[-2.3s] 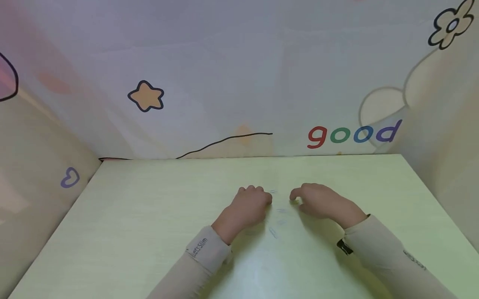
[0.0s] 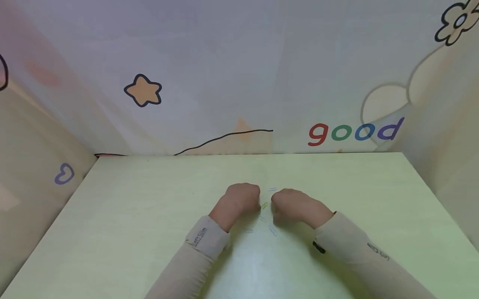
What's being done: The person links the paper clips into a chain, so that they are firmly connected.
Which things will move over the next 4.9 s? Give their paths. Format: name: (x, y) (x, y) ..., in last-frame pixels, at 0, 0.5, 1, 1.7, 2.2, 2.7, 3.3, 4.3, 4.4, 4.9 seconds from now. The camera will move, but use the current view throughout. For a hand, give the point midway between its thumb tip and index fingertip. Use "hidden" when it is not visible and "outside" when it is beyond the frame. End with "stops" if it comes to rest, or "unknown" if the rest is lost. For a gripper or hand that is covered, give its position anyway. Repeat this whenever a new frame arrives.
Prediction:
yellow paper clip: (263, 207) (263, 207) (264, 203) (264, 198) (271, 184) (275, 178) (277, 180) (275, 176) (273, 176) (283, 188)
white paper clip: hidden (280, 193) (286, 191) (287, 196) (286, 176) (281, 178) (281, 184) stops
left hand: (254, 201) (256, 192) (264, 200) (261, 195) (270, 182) (272, 175) (273, 174) (270, 173) (268, 175) (266, 185)
right hand: (281, 209) (283, 198) (286, 190) (285, 189) (283, 174) (279, 173) (279, 175) (283, 175) (286, 172) (284, 171)

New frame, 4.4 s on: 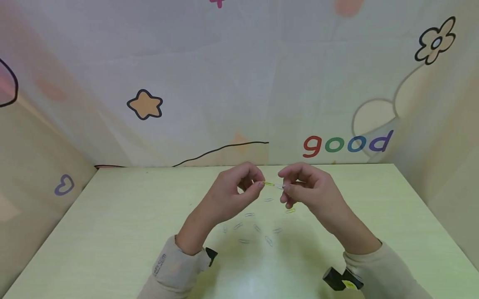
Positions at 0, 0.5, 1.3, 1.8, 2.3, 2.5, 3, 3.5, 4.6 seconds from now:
yellow paper clip: (268, 184) (277, 195) (262, 205) (262, 203) hidden hidden hidden (242, 200) (242, 198)
white paper clip: (279, 188) (278, 189) (274, 194) (273, 192) (265, 191) (266, 193) (264, 196) stops
yellow paper clip: (290, 210) (290, 210) (290, 210) (290, 210) (290, 210) (290, 210) (287, 209) (285, 207) (269, 189)
left hand: (263, 183) (262, 193) (267, 199) (264, 201) (258, 198) (256, 200) (249, 203) stops
right hand: (281, 180) (279, 179) (277, 183) (276, 184) (285, 189) (291, 201) (291, 205) (286, 208) (270, 190)

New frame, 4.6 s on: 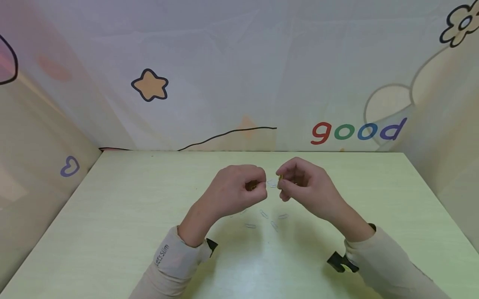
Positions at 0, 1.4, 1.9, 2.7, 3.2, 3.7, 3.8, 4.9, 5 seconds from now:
yellow paper clip: (251, 186) (251, 185) (255, 190) (262, 199) (252, 200) hidden hidden hidden hidden
white paper clip: (272, 183) (270, 180) (273, 183) (266, 191) (262, 192) hidden hidden hidden hidden
yellow paper clip: (281, 178) (281, 176) (280, 179) (274, 182) (275, 182) (272, 177) stops
left hand: (255, 189) (255, 187) (266, 190) (273, 188) (270, 188) (266, 183) stops
right hand: (279, 178) (287, 175) (285, 177) (279, 181) (283, 180) (279, 188) (283, 200) (288, 214) (286, 215)

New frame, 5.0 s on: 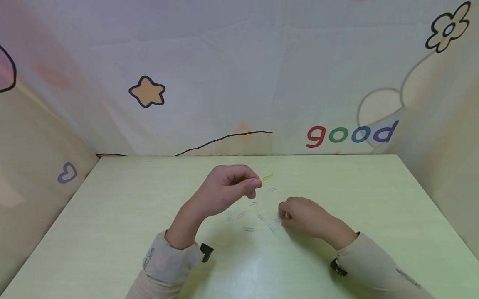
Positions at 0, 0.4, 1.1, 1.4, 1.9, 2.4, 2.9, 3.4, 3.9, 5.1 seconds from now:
yellow paper clip: hidden hidden (248, 198) (247, 195) (246, 189) (248, 192) (247, 191) (249, 191) (250, 192) hidden
yellow paper clip: (266, 178) (266, 177) (263, 181) (267, 183) (272, 187) (275, 189) (275, 189) (276, 189) (276, 192) (267, 192)
white paper clip: (278, 219) (279, 216) (280, 208) (285, 197) (290, 185) (292, 188) (293, 189) (292, 193) (288, 196) (279, 192)
left hand: (260, 184) (259, 183) (259, 186) (263, 187) (266, 189) (266, 192) (265, 192) (265, 194) (267, 195) (258, 191)
right hand: (283, 217) (284, 217) (284, 205) (284, 191) (285, 179) (284, 179) (287, 182) (287, 185) (285, 186) (279, 178)

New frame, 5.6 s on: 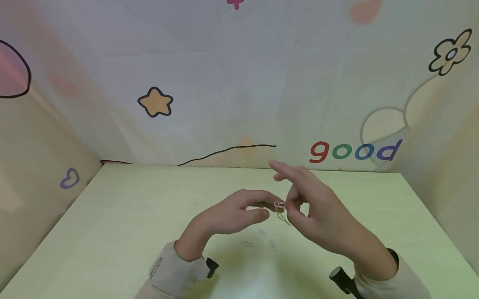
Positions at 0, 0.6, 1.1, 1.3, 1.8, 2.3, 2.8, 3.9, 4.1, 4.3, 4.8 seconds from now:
yellow paper clip: (278, 213) hidden hidden hidden hidden hidden hidden hidden hidden (251, 189) (251, 191)
white paper clip: (280, 204) (271, 204) (265, 189) (270, 189) (267, 190) (266, 191) (265, 191) (266, 189) (267, 188) (269, 190) (267, 192)
white paper clip: (274, 203) (274, 203) (274, 203) (274, 203) hidden hidden hidden (275, 188) (277, 184) (275, 187) (272, 188)
left hand: (276, 207) (262, 204) (259, 195) (264, 195) (261, 194) (259, 196) (258, 196) (261, 193) (261, 193) (264, 195) (262, 197)
right hand: (280, 182) (271, 187) (272, 184) (274, 191) (275, 200) (273, 206) (273, 211) (273, 188) (276, 184) (275, 184) (272, 186)

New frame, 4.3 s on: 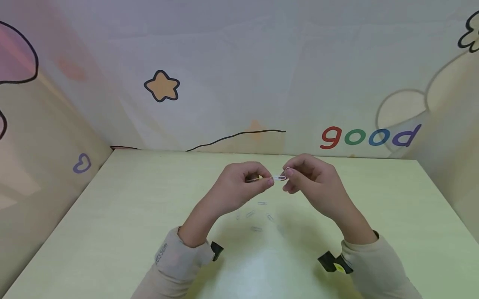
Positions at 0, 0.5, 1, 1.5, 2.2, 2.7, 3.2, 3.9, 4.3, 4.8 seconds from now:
yellow paper clip: (260, 177) (259, 179) (259, 179) (259, 176) (258, 174) (253, 172) (279, 202) hidden hidden hidden
white paper clip: (278, 178) (276, 180) (272, 179) (271, 177) (270, 175) (270, 172) (275, 194) hidden hidden hidden
white paper clip: (284, 174) (280, 176) (277, 181) (276, 179) (278, 177) (281, 175) (274, 186) (269, 180) (260, 175) (256, 172)
left hand: (272, 182) (271, 184) (272, 184) (272, 180) (269, 177) (266, 176) (277, 180) (261, 182) (254, 177) (251, 174)
right hand: (284, 172) (281, 174) (277, 182) (276, 183) (277, 181) (283, 176) (276, 183) (277, 177) (273, 182) (277, 211)

